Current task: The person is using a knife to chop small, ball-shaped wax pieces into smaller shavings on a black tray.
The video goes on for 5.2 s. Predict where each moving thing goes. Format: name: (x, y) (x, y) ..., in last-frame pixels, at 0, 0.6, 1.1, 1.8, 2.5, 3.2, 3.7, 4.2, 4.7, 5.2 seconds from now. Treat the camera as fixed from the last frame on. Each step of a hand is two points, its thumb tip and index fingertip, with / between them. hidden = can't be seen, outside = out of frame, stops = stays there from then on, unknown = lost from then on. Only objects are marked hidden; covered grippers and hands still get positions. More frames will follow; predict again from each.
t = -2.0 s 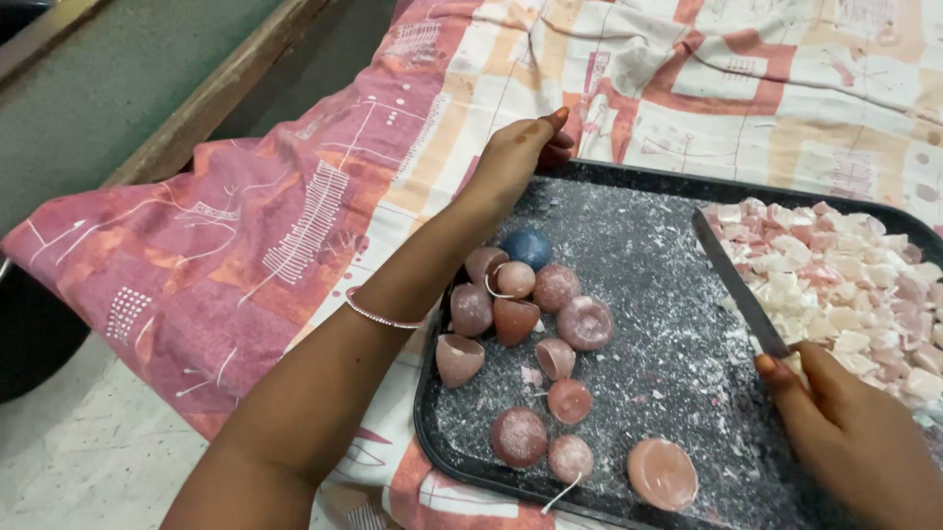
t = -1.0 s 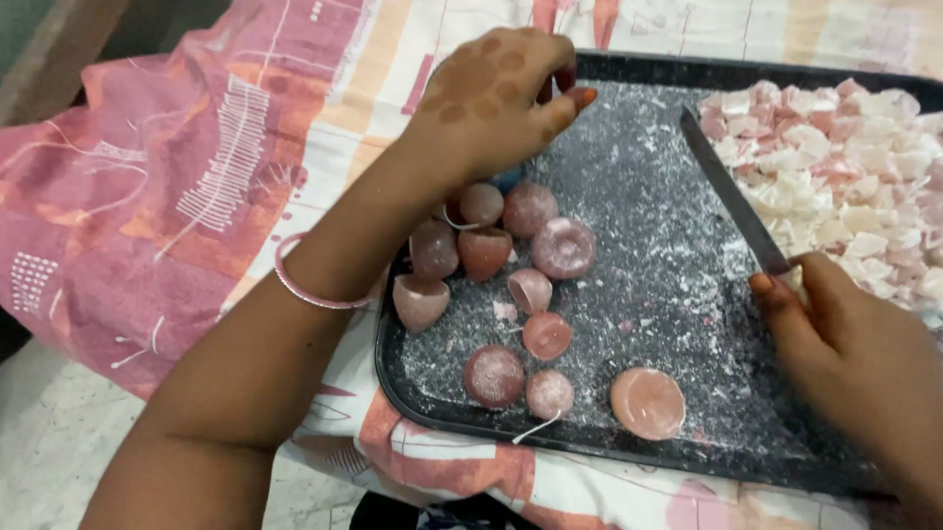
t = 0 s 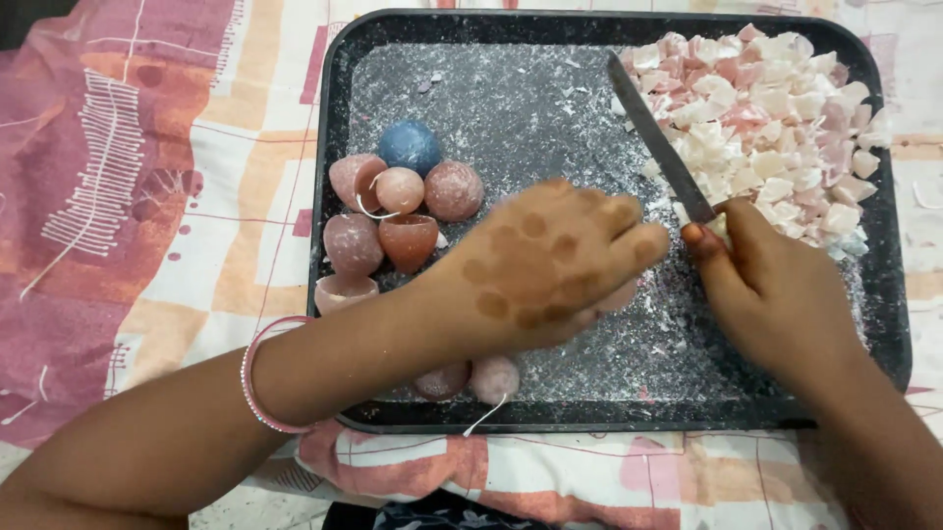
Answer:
knife with pale handle: (682, 181) (677, 179) (677, 181) (638, 189) (635, 195) (655, 185) (645, 188) (647, 180) (646, 179) (635, 215)
peach-pink wax dome: (614, 291) (581, 265) (598, 221) (608, 205) stops
left hand: (616, 284)/(642, 243) (567, 288)/(581, 211) (569, 251)/(596, 187) (576, 218)/(595, 184) (583, 229)/(589, 189) (592, 223)/(601, 195) (582, 213)/(588, 200) (584, 225)/(599, 198) (603, 230)/(610, 203) (603, 230)/(602, 201)
right hand: (689, 233)/(721, 249) (691, 232)/(722, 248) (689, 232)/(719, 238) (675, 259)/(686, 208) (673, 263)/(684, 217) (680, 249)/(694, 211) (674, 254)/(687, 218) (680, 248)/(691, 212) (677, 250)/(684, 215) (661, 281)/(678, 232)

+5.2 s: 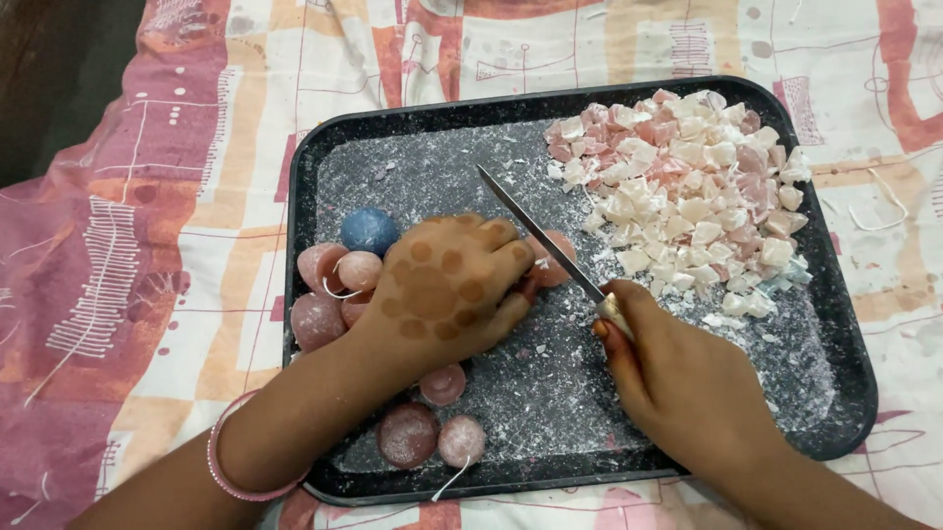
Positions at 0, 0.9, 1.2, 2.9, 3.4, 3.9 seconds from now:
knife with pale handle: (572, 271) (587, 281) (591, 284) (568, 276) (567, 266) (565, 274)
left hand: (532, 292)/(527, 266) (642, 136)/(546, 92) (637, 127)/(537, 84) unknown
right hand: (601, 332)/(614, 283) (620, 340)/(648, 338) (625, 345)/(647, 335) (594, 333)/(627, 334) (594, 326)/(624, 325) (583, 322)/(599, 340)

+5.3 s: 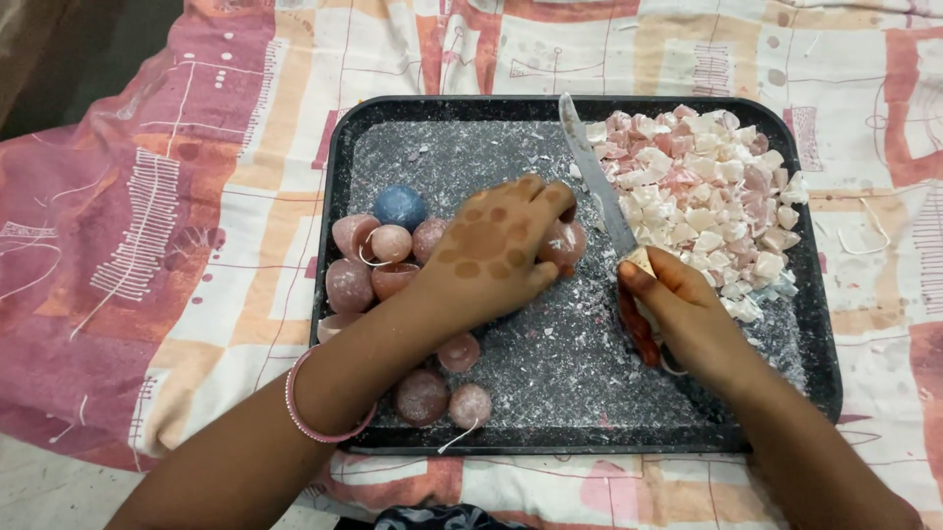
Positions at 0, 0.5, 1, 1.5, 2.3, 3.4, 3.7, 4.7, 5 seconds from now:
knife with pale handle: (614, 221) (603, 226) (593, 234) (591, 246) (581, 244) (598, 253) (618, 225) (636, 199) (635, 197)
peach-pink wax dome: (561, 243) (558, 245) (557, 235) (553, 237) (551, 235) (556, 234) (565, 228) (580, 179) (568, 204)
left hand: (556, 269)/(564, 206) (552, 268)/(569, 204) (562, 262)/(535, 211) (564, 257)/(539, 233) (565, 255)/(530, 238) (556, 259)/(540, 233) (556, 252)/(537, 229) (577, 258)/(569, 168) (575, 254)/(559, 201)
right hand: (627, 265)/(628, 299) (618, 270)/(623, 304) (603, 285)/(617, 306) (605, 292)/(612, 317) (603, 296)/(610, 305) (604, 285)/(622, 326) (620, 279)/(635, 307) (636, 262)/(645, 285) (633, 264)/(641, 280)

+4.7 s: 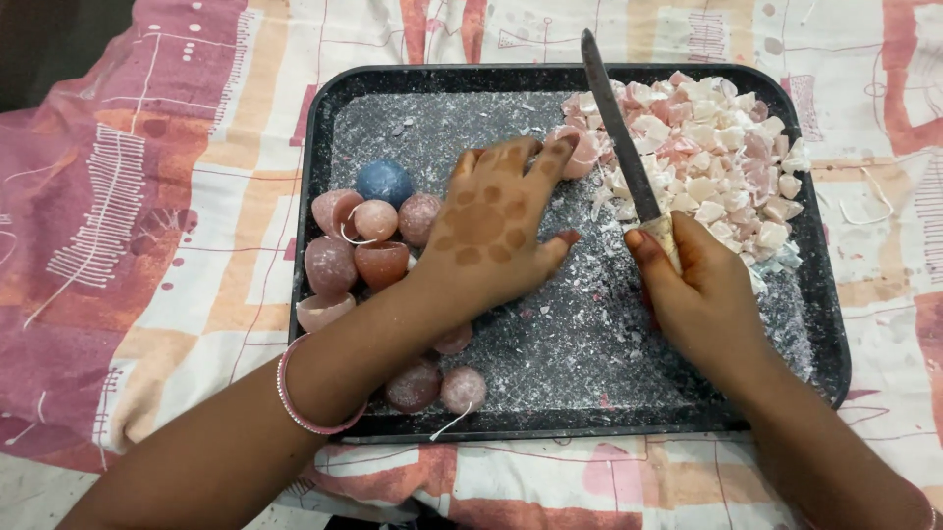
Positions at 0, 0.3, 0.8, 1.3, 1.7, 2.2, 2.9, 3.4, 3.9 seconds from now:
knife with pale handle: (634, 172) (633, 170) (623, 174) (620, 182) (615, 182) (614, 182) (597, 207) (597, 213) (600, 215)
peach-pink wax dome: (575, 152) (562, 180) (595, 216) (581, 241) (568, 217) (568, 215) (565, 203) stops
left hand: (574, 236)/(564, 139) (571, 232)/(553, 176) (571, 247)/(578, 177) (585, 271)/(577, 199) (563, 249)/(571, 177) (566, 248)/(566, 182) (553, 230)/(551, 178) (557, 232)/(548, 170) (564, 227)/(539, 170)
right hand: (635, 239)/(644, 263) (632, 241)/(640, 258) (629, 242)/(635, 256) (625, 247)/(631, 259) (621, 248)/(637, 266) (623, 249)/(641, 245) (615, 255)/(628, 266) (617, 266)/(637, 286) (614, 263)/(641, 289)

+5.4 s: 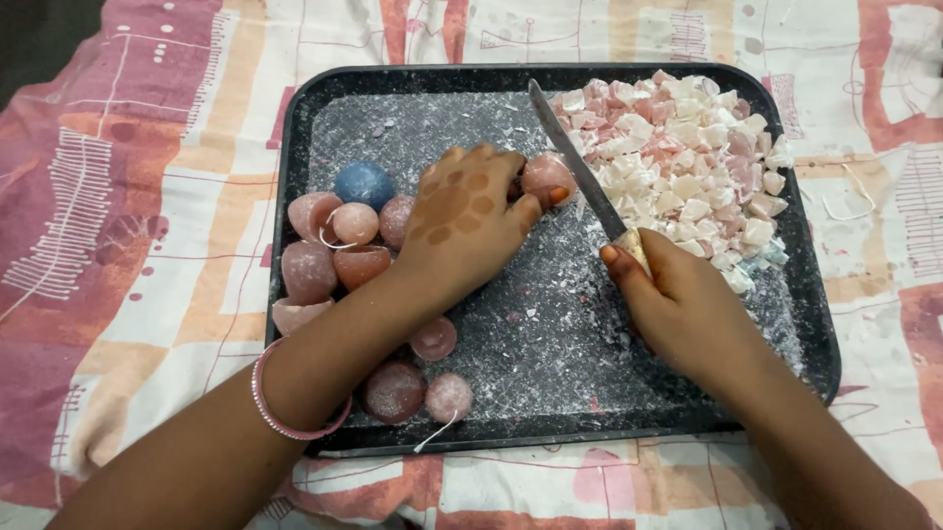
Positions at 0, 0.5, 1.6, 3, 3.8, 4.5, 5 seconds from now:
knife with pale handle: (597, 199) (583, 204) (587, 213) (586, 225) (567, 222) (561, 231) (568, 234)
peach-pink wax dome: (547, 178) (542, 185) (542, 183) (566, 209) stops
left hand: (535, 200)/(513, 182) (546, 219)/(519, 162) (547, 213)/(521, 192) (643, 101)/(546, 89) (634, 99)/(547, 92) (611, 94)/(547, 91) (605, 90)/(558, 103)
right hand: (605, 254)/(618, 282) (600, 256)/(627, 269) (600, 264)/(631, 270) (607, 273)/(632, 274) (594, 277)/(625, 284) (582, 292)/(615, 302) (592, 289)/(619, 300)

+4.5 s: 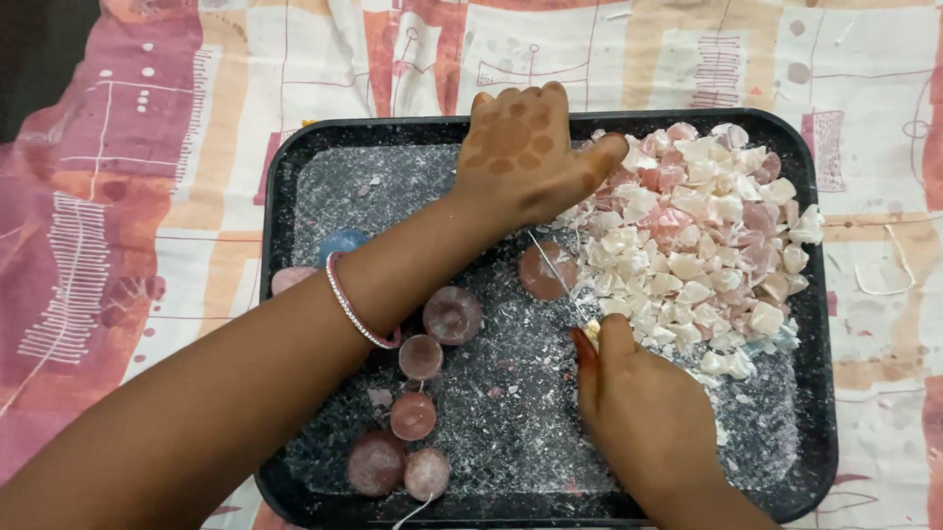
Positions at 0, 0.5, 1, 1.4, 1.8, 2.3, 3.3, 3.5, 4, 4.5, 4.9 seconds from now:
knife with pale handle: (558, 278) (567, 280) (569, 276) (569, 266) (572, 280) (613, 281) (617, 250) (621, 242) (643, 223) (611, 232) (621, 217)
peach-pink wax dome: (547, 271) (547, 271) (547, 271) (547, 271) (547, 271) (547, 271) (576, 229) (580, 227) (565, 244) (563, 233) (554, 235)
left hand: (613, 140)/(549, 122) (610, 128)/(561, 133) (617, 125)/(563, 129) (664, 131)/(566, 137) (659, 133)/(570, 129) (716, 149)/(665, 60) (596, 206)/(609, 206) (594, 204)/(614, 207) (594, 232)/(614, 198) (616, 218)/(623, 208) (606, 220)/(616, 202)
right hand: (576, 346)/(611, 357) (587, 344)/(617, 353) (589, 340)/(623, 356) (582, 333)/(614, 355) (584, 339)/(617, 358) (606, 317)/(619, 344) (648, 281)/(622, 341) (659, 279)/(633, 342) (651, 285)/(641, 325) (613, 301)/(608, 330) (615, 291)/(617, 312)

